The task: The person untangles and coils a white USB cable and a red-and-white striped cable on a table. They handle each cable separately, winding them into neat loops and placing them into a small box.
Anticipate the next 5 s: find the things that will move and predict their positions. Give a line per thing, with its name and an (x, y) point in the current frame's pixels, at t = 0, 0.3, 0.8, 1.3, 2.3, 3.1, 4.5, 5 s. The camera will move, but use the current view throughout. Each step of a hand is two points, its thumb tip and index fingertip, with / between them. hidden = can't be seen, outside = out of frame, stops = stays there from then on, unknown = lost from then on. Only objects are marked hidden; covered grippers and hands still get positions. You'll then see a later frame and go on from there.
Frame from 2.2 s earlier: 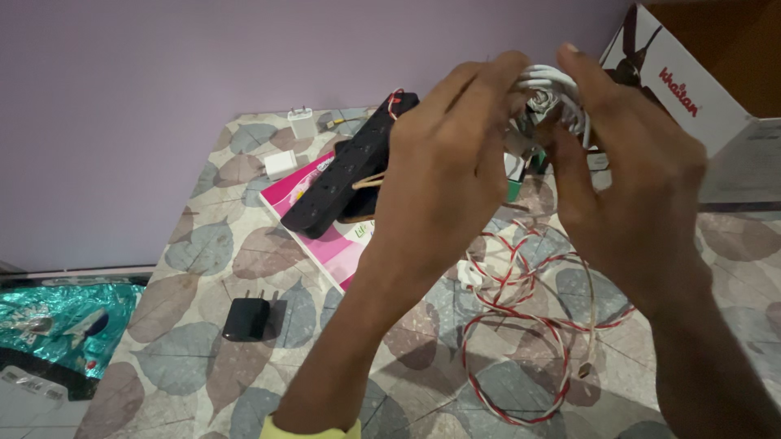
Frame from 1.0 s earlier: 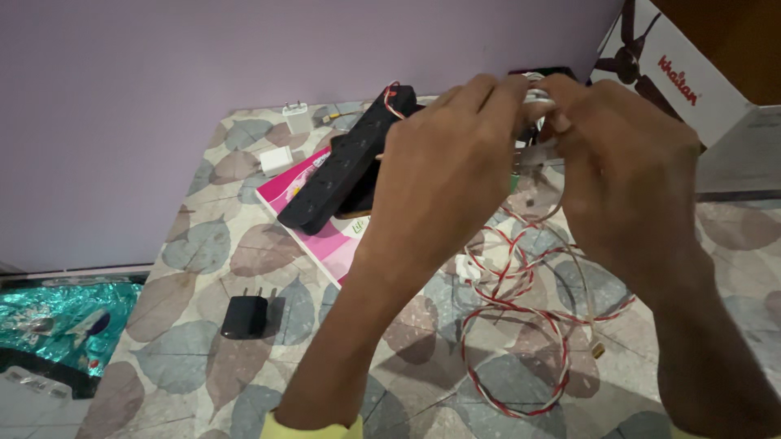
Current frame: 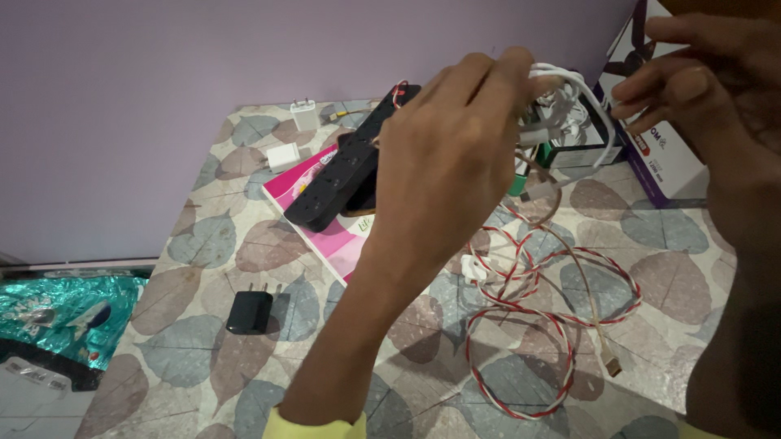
white USB cable: (559, 100) (562, 102) (564, 101) (566, 102) (596, 136) (604, 138) (588, 110) (589, 93)
left hand: (524, 90)/(522, 62) (532, 92)/(523, 80) (539, 99)/(533, 70) (534, 112)/(540, 68) (567, 118)/(564, 80) (578, 115)/(560, 107) (562, 133)/(561, 93) (559, 122)/(547, 105)
right hand: (679, 72)/(658, 30) (677, 75)/(654, 36) (618, 108)/(599, 69) (587, 123)/(572, 81) (677, 130)/(587, 129) (659, 103)/(641, 86) (639, 119)/(601, 84) (621, 117)/(627, 76)

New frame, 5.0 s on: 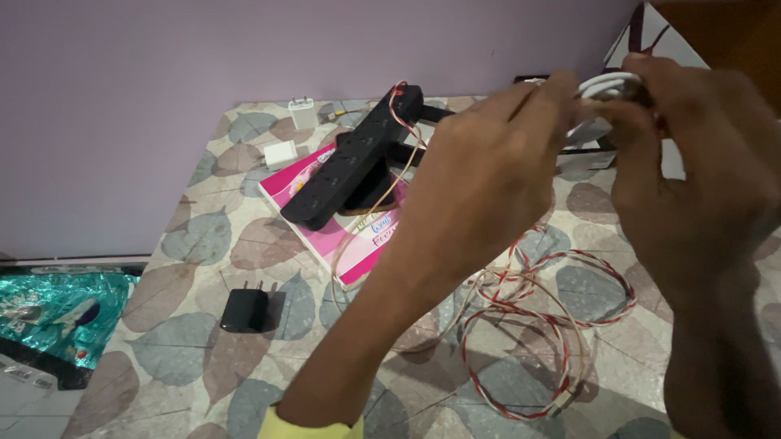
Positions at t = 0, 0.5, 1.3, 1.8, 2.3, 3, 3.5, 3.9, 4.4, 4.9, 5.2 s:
white USB cable: (598, 98) (593, 111) (579, 92) (585, 96) (588, 101) (598, 104) (619, 102) (623, 108) (642, 113) (567, 150) (549, 138)
left hand: (567, 125)/(555, 108) (575, 128)/(565, 119) (540, 88)/(544, 60) (531, 97)/(543, 68) (541, 109)/(549, 72) (563, 111)/(572, 73) (566, 127)/(586, 80) (567, 126)/(590, 83) (595, 134)/(616, 93) (538, 139)/(537, 119) (533, 110)/(528, 129)
right hand: (627, 122)/(636, 81) (610, 109)/(612, 83) (624, 113)/(631, 73) (633, 121)/(637, 106) (589, 137)/(610, 114) (624, 125)/(648, 112) (619, 120)/(645, 57) (613, 130)/(643, 77) (614, 127)/(624, 109) (577, 145)/(575, 108) (570, 131)/(568, 106)

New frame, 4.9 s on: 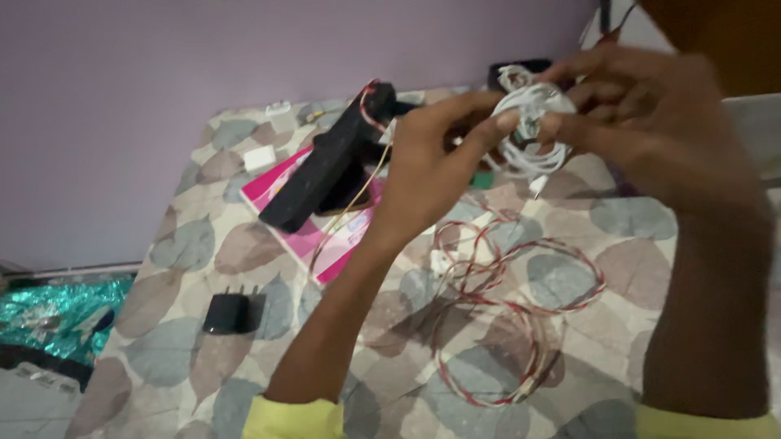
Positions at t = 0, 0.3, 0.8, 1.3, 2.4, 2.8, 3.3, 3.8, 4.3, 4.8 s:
white USB cable: (533, 128) (524, 118) (504, 139) (507, 162) (504, 124) (493, 120) (514, 80) stops
beige USB cable: (336, 226) (336, 226) (336, 226) (336, 226) (336, 226) (336, 226) (336, 226) (457, 160) (468, 105) (501, 92)
left hand: (512, 118)/(513, 98) (514, 89)/(511, 108) (493, 121)/(490, 136) (492, 132)/(486, 129) (488, 128)/(483, 120) (485, 125)/(485, 118) (442, 149)/(445, 141) (445, 160)/(451, 153) (470, 97)/(474, 116) (461, 75)/(447, 67)
right hand: (552, 122)/(550, 84) (552, 108)/(550, 82) (519, 133)/(528, 123) (522, 132)/(524, 125) (533, 127)/(521, 111) (514, 121)/(503, 102) (469, 167)/(467, 160) (471, 214)/(467, 202) (506, 117)/(504, 96) (578, 135)/(546, 113)

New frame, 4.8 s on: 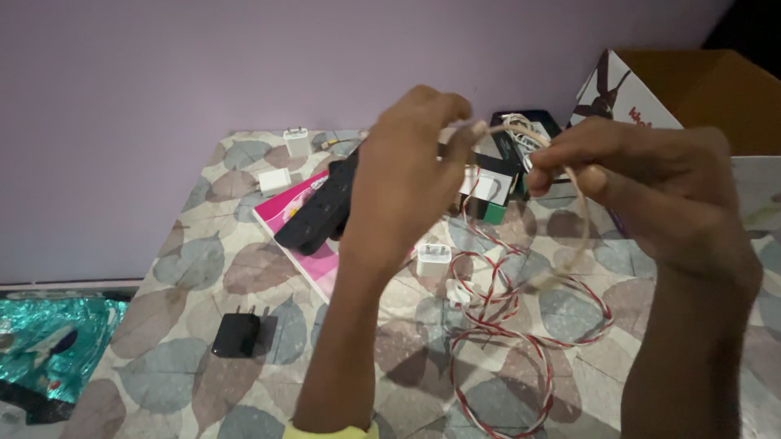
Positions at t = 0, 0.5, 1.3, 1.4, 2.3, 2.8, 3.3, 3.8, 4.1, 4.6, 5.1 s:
beige USB cable: (537, 137) (540, 127) (545, 110) (543, 100) (554, 79) (544, 92) (553, 91) (550, 104) (551, 112) (563, 119) (558, 137)
left hand: (480, 119)/(467, 111) (516, 122)/(498, 117) (501, 116)/(505, 107) (492, 103)/(498, 93) (527, 116)/(512, 105) (506, 87)/(504, 99) (514, 69)/(505, 121) (492, 84)/(521, 75) (504, 83)/(539, 102) (519, 106)/(537, 86) (537, 120)/(529, 71)
right hand: (582, 176)/(555, 156) (593, 167)/(543, 124) (568, 120)/(571, 103) (576, 119)/(571, 101) (592, 105)/(586, 94) (536, 143)/(548, 72) (552, 135)/(558, 78) (588, 105)/(584, 52) (563, 120)/(541, 87) (562, 122)/(552, 91) (548, 143)/(544, 102)

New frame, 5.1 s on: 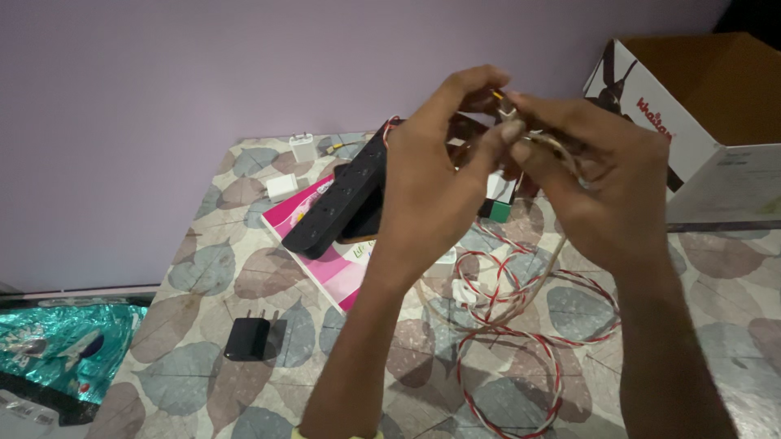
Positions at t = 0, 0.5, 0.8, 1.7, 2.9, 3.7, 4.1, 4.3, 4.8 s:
beige USB cable: (535, 140) (520, 149) (525, 143) (513, 138) (515, 140) (527, 136) (545, 152) (538, 145) (521, 136)
left hand: (513, 125)/(503, 78) (509, 123)/(522, 89) (504, 130)/(518, 113) (504, 123)/(503, 96) (490, 140)/(500, 108) (514, 153)/(518, 136) (515, 153)/(513, 149) (525, 161)/(505, 155) (536, 153)/(535, 114)
right hand: (527, 146)/(519, 107) (551, 125)/(541, 110) (567, 123)/(538, 125) (541, 128)/(538, 109) (546, 120)/(549, 97) (558, 124)/(551, 99) (568, 133)/(563, 85) (567, 133)/(554, 102) (541, 124)/(544, 106)

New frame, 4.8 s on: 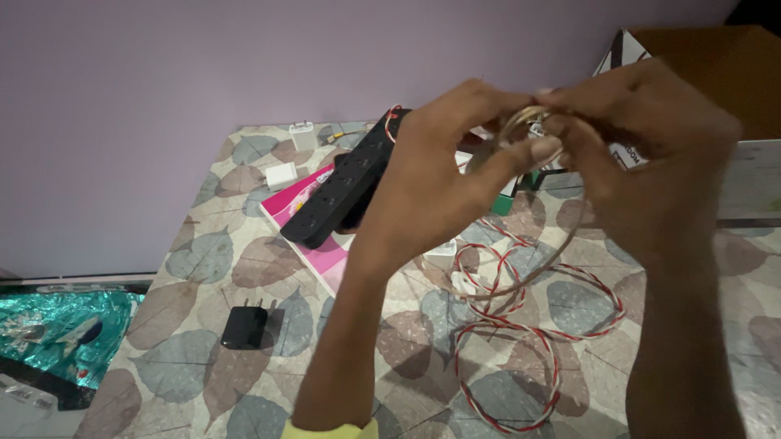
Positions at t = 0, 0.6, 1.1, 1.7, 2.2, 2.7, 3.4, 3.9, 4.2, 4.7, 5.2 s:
beige USB cable: (531, 128) (519, 122) (525, 131) (526, 113) (527, 127) (512, 103) (529, 148) (538, 149) (532, 128) (546, 125) (546, 135)
left hand: (546, 146)/(546, 105) (532, 115)/(532, 97) (517, 104)/(523, 98) (510, 91)/(528, 73) (503, 96)/(519, 85) (487, 73)/(489, 63) (529, 126)/(522, 115) (534, 115)/(533, 120) (511, 94)/(526, 80) (514, 104)/(523, 85) (517, 96)/(519, 92)
right hand: (551, 116)/(556, 97) (553, 116)/(548, 91) (557, 113)/(568, 97) (552, 122)/(568, 90) (562, 137)/(589, 73) (576, 116)/(573, 70) (550, 121)/(547, 102) (592, 111)/(604, 111) (568, 123)/(556, 104) (546, 144)/(548, 120) (554, 166)/(535, 158)

